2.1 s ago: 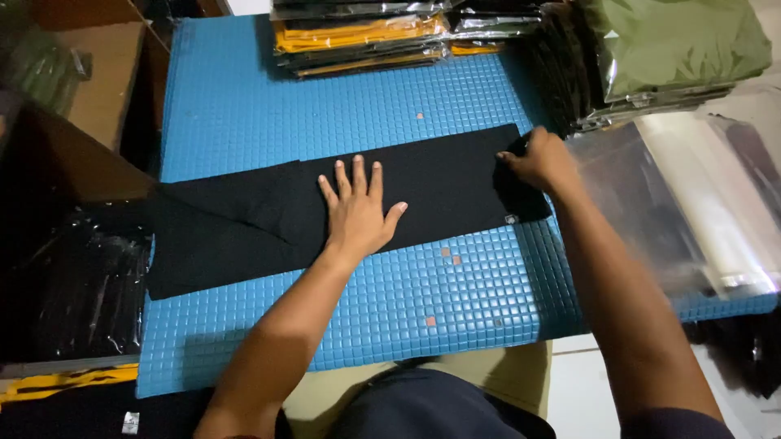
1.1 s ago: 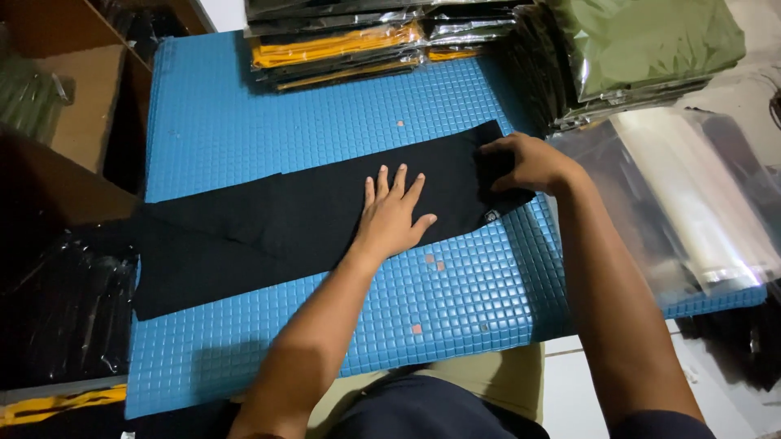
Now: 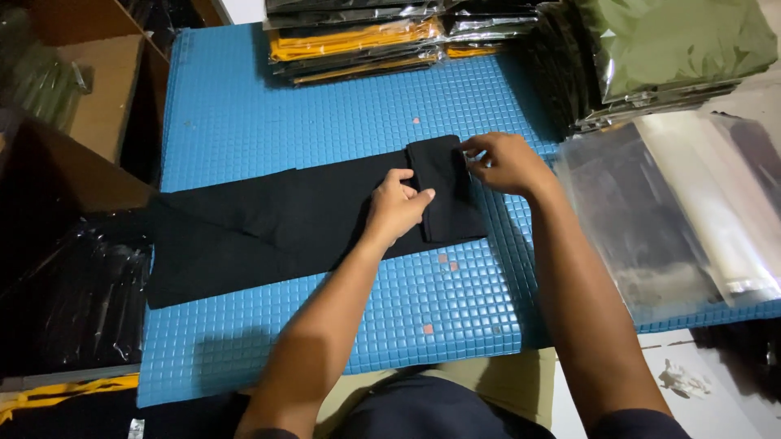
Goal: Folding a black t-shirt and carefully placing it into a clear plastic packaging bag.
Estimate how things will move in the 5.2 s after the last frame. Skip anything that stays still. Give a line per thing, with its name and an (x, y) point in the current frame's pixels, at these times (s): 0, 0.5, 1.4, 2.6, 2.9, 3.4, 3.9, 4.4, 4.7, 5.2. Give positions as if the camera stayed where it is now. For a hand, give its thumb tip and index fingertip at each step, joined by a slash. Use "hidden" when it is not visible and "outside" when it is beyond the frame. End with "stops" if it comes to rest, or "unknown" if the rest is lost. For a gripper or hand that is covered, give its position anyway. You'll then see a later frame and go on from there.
left hand: (428, 194)/(408, 178) (419, 202)/(404, 173) (460, 215)/(442, 174) (512, 287)/(478, 231) (509, 288)/(478, 227) (437, 216)/(436, 184) (428, 220)/(413, 180) stops
right hand: (470, 164)/(464, 152) (456, 165)/(451, 146) (453, 207)/(442, 165) (405, 172)/(402, 136) (400, 139)/(396, 109) (426, 140)/(418, 121) (421, 187)/(418, 151) (459, 177)/(476, 150) (448, 191)/(468, 174) (453, 211)/(447, 165)

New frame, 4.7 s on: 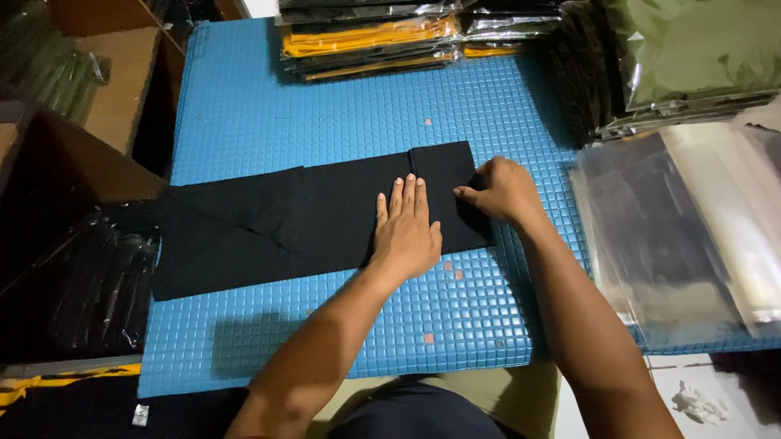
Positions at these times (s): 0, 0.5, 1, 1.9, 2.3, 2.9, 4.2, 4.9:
black t-shirt: (325, 218) (325, 217) (336, 216) (325, 217) (327, 221) (343, 221) (357, 208) (353, 216)
left hand: (433, 224)/(419, 184) (438, 222)/(419, 182) (493, 264)/(455, 191) (415, 320)/(405, 253) (452, 356)/(416, 274) (484, 357)/(441, 262) (285, 198)/(293, 198) (263, 224)/(266, 221)
right hand: (456, 197)/(478, 179) (460, 218)/(455, 170) (468, 193)/(467, 170) (484, 279)/(457, 251) (484, 249)/(462, 240) (487, 217)/(488, 216) (309, 130)/(313, 120) (339, 157)/(328, 148)

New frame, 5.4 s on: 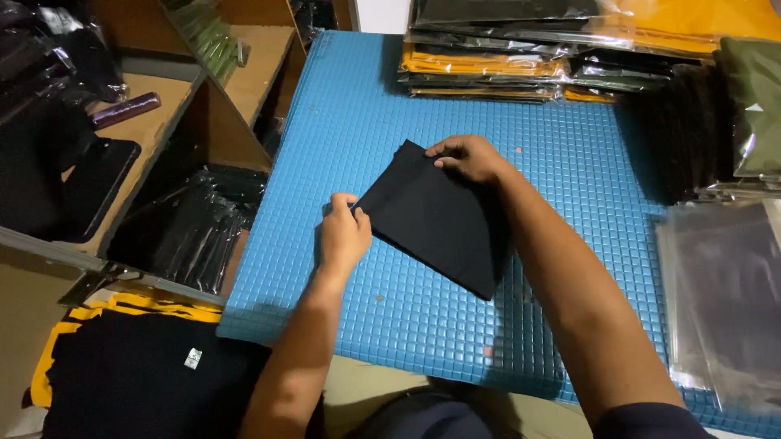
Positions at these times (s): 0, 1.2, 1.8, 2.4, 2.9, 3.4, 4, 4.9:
black t-shirt: (434, 217) (445, 217) (439, 212) (440, 213) (431, 212) (431, 211) (429, 206) (458, 213)
left hand: (354, 210)/(350, 203) (432, 205)/(418, 155) (437, 218)/(443, 177) (439, 230)/(440, 174) (470, 323)/(488, 258) (488, 289)/(500, 289) (453, 281)/(462, 242) (413, 182)/(450, 189)
right hand: (433, 164)/(428, 155) (475, 269)/(519, 201) (429, 265)/(463, 194) (463, 288)/(464, 217) (525, 256)/(493, 219) (514, 256)/(480, 229) (497, 252)/(478, 236) (491, 246)/(487, 232)

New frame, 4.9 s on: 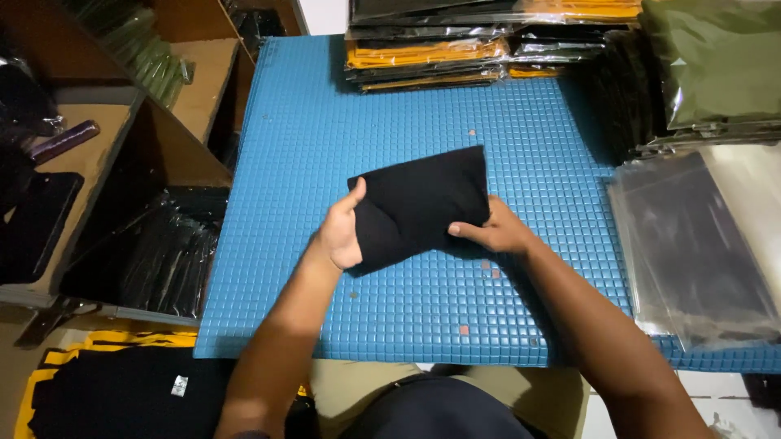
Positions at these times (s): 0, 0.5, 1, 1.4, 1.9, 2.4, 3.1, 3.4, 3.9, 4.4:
black t-shirt: (419, 205) (430, 234) (436, 236) (431, 231) stops
left hand: (365, 181)/(404, 182) (383, 164)/(398, 177) (405, 182)/(407, 160) (427, 208)/(418, 165) (364, 184)/(351, 161) (422, 202)/(424, 168) (432, 201)/(420, 173) (436, 214)/(422, 177) (417, 228)/(396, 194) (437, 259)/(418, 213)
right hand: (453, 232)/(448, 219) (444, 214)/(450, 207) (463, 224)/(474, 171) (425, 206)/(441, 166) (475, 185)/(492, 156) (421, 200)/(428, 165) (446, 214)/(454, 170) (440, 225)/(447, 184) (456, 229)/(473, 189) (437, 271)/(456, 213)

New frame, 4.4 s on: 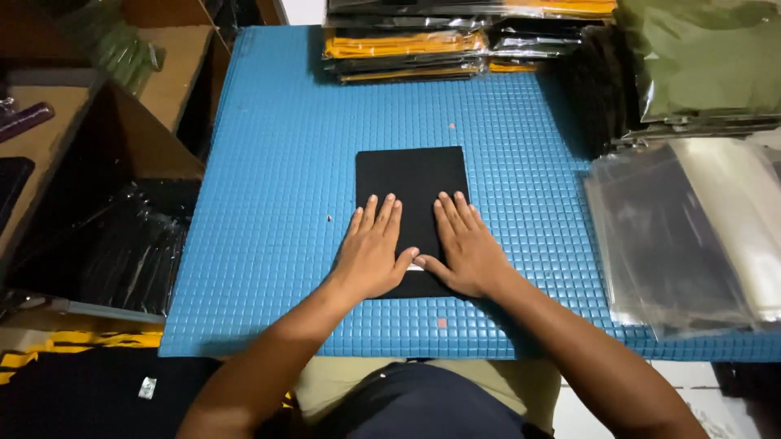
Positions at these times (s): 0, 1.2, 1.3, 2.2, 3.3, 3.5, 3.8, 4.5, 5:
clear plastic bag: hidden (731, 240) (732, 243) (729, 239) (419, 188) (399, 179) (388, 179) (386, 166) (388, 170)
clear plastic bag: hidden hidden hidden hidden (625, 234) (602, 243) (607, 245) (607, 245) (624, 247)
left hand: (416, 252)/(397, 205) (458, 226)/(451, 181) (460, 226)/(450, 185) (456, 226)/(447, 187) (353, 196)/(356, 189) (314, 174)/(305, 161) (295, 158)/(297, 150) (278, 150)/(286, 145) (289, 154)/(297, 151)
right hand: (417, 264)/(437, 205) (597, 195)/(599, 185) (612, 202)/(608, 191) (600, 193)/(601, 189) (439, 161)/(449, 117) (485, 169)/(517, 147) (461, 181)/(482, 169) (472, 160)/(480, 146) (513, 187)/(532, 158)

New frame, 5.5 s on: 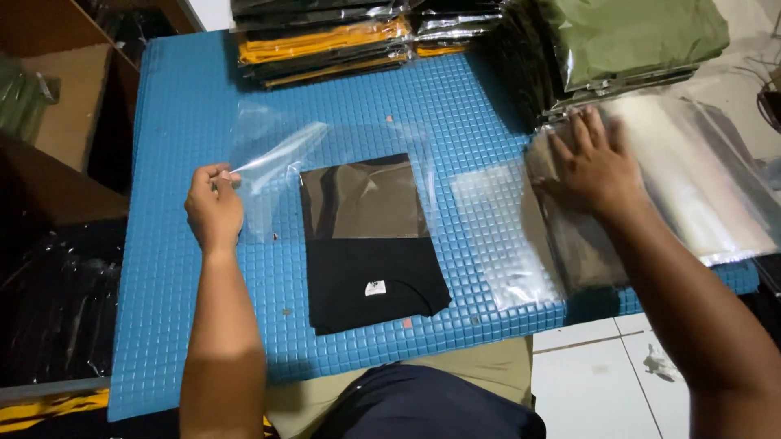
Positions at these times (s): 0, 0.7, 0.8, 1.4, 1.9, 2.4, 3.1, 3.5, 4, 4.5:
clear plastic bag: (332, 177) (334, 184) (334, 184) (334, 184) (334, 184) (317, 180) (313, 181) stops
clear plastic bag: (561, 226) (566, 230) (567, 230) (617, 219) (601, 217) (594, 213) stops
left hand: (219, 177)/(228, 171) (495, 300)/(484, 251) (507, 298)/(493, 249) (549, 281)/(542, 254) (493, 251)/(517, 221) (365, 199)/(343, 173) (362, 217)/(343, 183) (368, 221)/(349, 184) (372, 220)/(350, 182) (370, 196)/(373, 185)
right hand: (531, 179)/(548, 130) (507, 250)/(506, 210) (523, 248)/(525, 206) (589, 225)/(616, 173) (527, 245)/(527, 202) (415, 190)/(421, 162) (392, 178)/(407, 152) (390, 173)/(405, 158) (400, 150)/(413, 144) (388, 160)/(396, 133)

